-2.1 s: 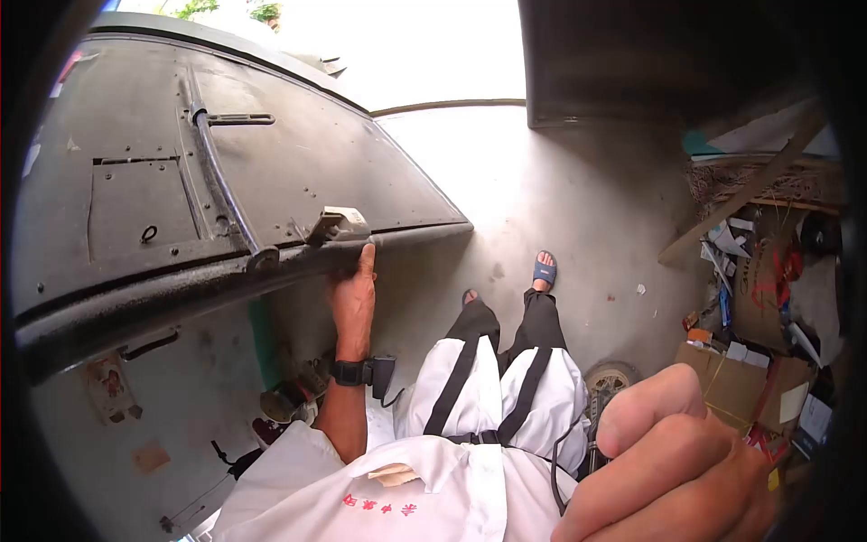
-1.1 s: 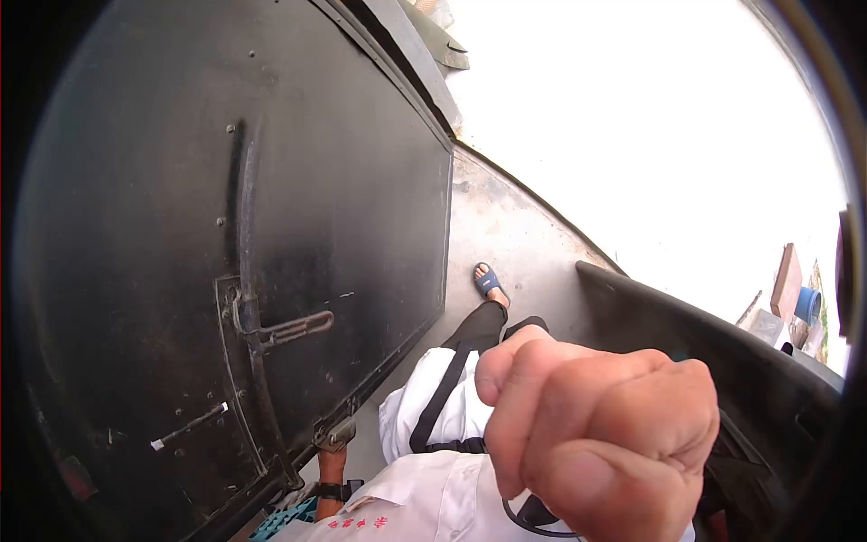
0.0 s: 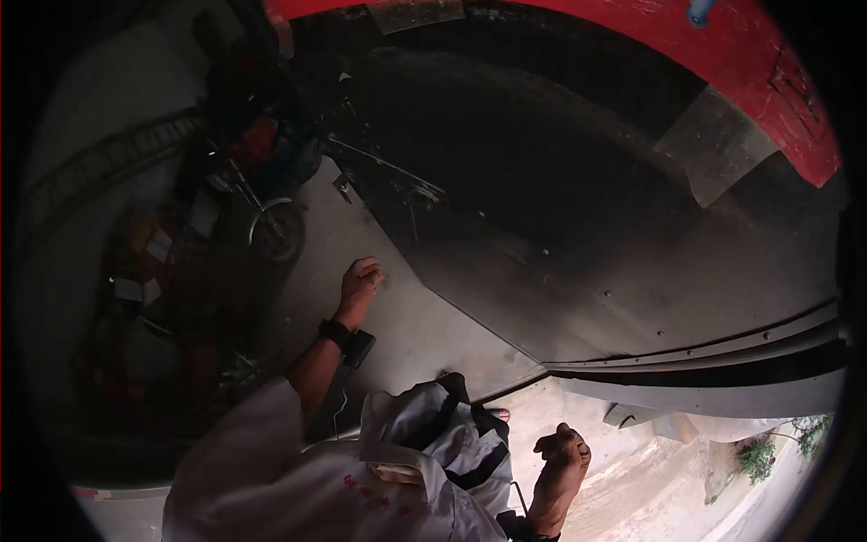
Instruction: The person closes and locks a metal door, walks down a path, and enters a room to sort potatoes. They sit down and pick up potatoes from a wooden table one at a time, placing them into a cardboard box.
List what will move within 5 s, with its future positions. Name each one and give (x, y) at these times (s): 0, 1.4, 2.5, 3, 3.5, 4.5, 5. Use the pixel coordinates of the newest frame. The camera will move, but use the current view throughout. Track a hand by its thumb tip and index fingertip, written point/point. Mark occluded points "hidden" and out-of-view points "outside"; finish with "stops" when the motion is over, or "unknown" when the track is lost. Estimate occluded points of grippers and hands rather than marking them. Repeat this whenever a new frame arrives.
black metal door leaf with bolt and padlock: (569, 190) (450, 179) (391, 182) stops
black metal door leaf with bolt sockets: (306, 476) (306, 476) (220, 308) (223, 306) stops
sliding door bolt with handle: (400, 194) (403, 224) (403, 223) stops
left hand: (379, 273)/(378, 262) (401, 246)/(388, 256) (270, 290)/(285, 299) (274, 282)/(277, 292) (276, 277)/(284, 284) stops
right hand: (568, 427)/(552, 449) (461, 295)/(456, 288) (400, 220)/(402, 237) stops

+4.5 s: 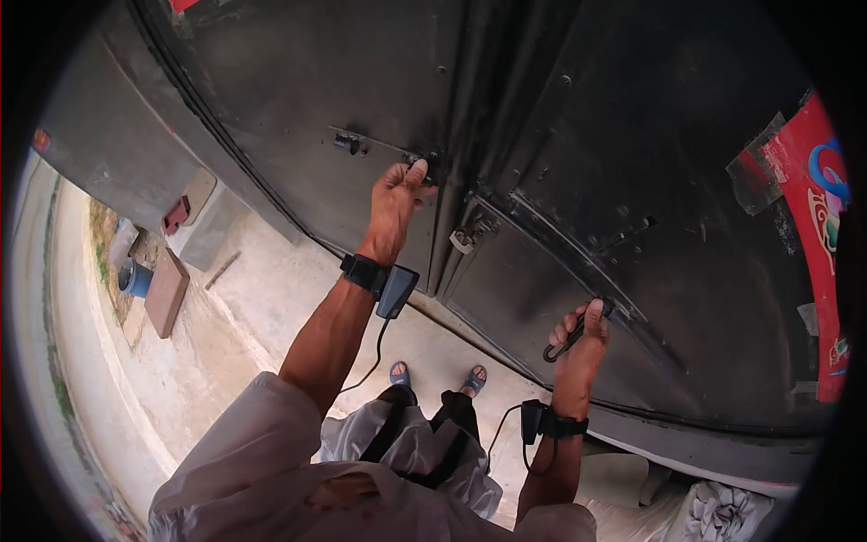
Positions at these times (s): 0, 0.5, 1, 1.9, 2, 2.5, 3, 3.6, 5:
black metal door leaf with bolt and padlock: (643, 244) (640, 244) (634, 245) (615, 254) stops
black metal door leaf with bolt sockets: (339, 119) (344, 125) (348, 123) (361, 140) (360, 137) (360, 140) (357, 137) (353, 139) (350, 124)
left hand: (425, 160)/(420, 180) (426, 159)/(419, 181) (425, 160)/(417, 181) (422, 164)/(417, 179) (420, 166)/(418, 181) (422, 165)/(413, 183) (418, 169)/(411, 184) (410, 169)/(408, 186) (410, 177)/(411, 196)

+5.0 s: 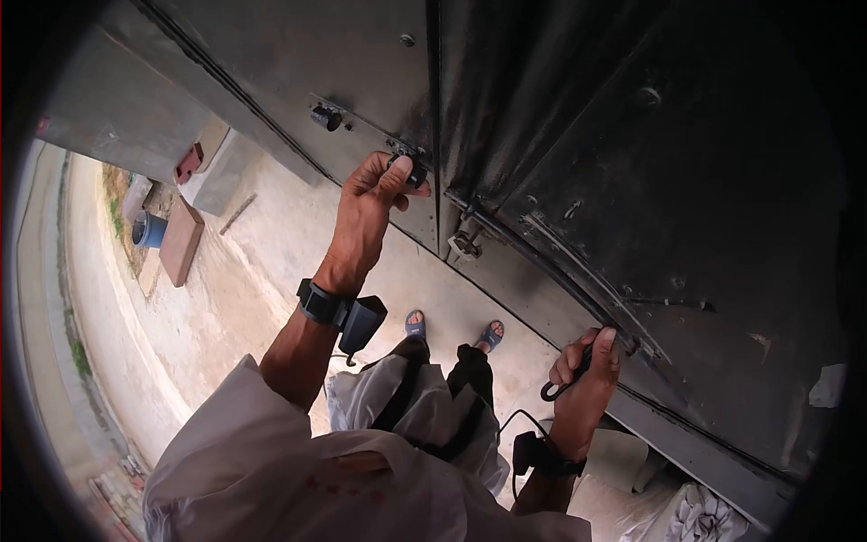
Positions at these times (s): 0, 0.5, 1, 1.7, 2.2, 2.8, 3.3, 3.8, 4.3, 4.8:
black metal door leaf with bolt and padlock: (650, 285) (647, 289) (650, 289) (651, 283) (650, 279) (670, 271) stops
black metal door leaf with bolt sockets: (332, 88) (331, 85) (335, 82) (327, 84) (325, 82) (315, 91) (308, 116) (302, 119) (312, 113) (328, 152)
sliding door bolt with handle: (607, 329) (602, 326) (604, 325) (604, 326) (603, 325) (608, 315) (607, 297) (604, 281) (625, 300) (625, 300)
left hand: (409, 158)/(412, 179) (405, 161)/(408, 176) (408, 158)/(411, 173) (410, 157)/(407, 172) (407, 162)/(410, 178) (410, 161)/(409, 175) (405, 159)/(402, 171) (406, 159)/(404, 170) (403, 155)/(404, 172) (362, 193)/(371, 192)
right hand: (617, 327)/(588, 345) (612, 326)/(585, 339) (617, 326)/(589, 342) (602, 344)/(575, 350) (604, 342)/(576, 358) (589, 331)/(577, 327) (553, 343)/(543, 344) (559, 339)/(553, 335) (581, 381)/(579, 373) (486, 400)/(488, 400)

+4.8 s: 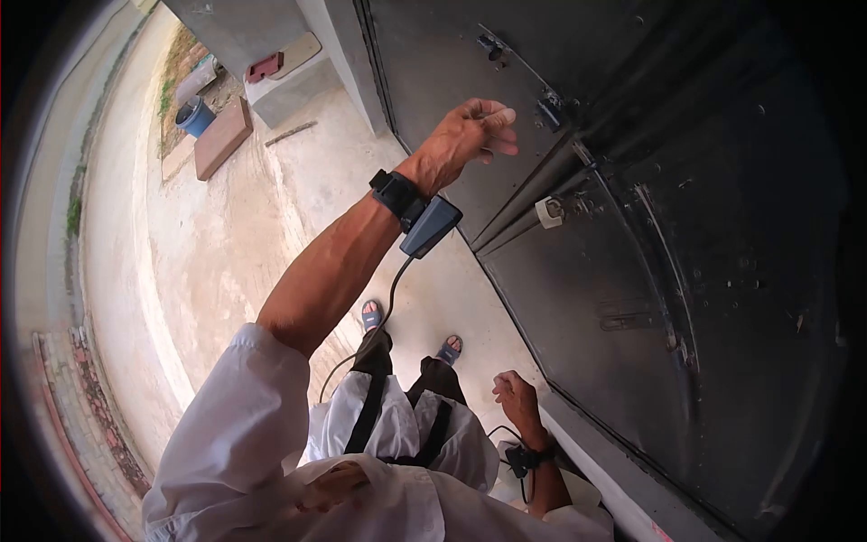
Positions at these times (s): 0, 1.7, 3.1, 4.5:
left hand: (512, 111)/(508, 120) (135, 261)/(147, 263) (102, 283)/(110, 275) unknown
right hand: (499, 379)/(498, 381) (172, 203)/(176, 206) (123, 205)/(129, 211) unknown

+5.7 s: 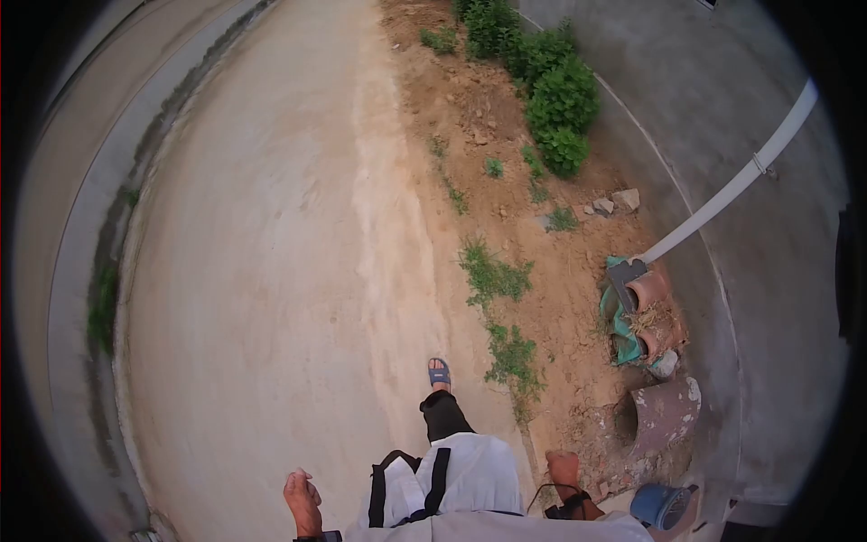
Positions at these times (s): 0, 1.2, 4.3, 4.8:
left hand: (300, 470)/(308, 481) (261, 146)/(262, 144) unknown
right hand: (548, 452)/(549, 462) (445, 150)/(445, 150) unknown

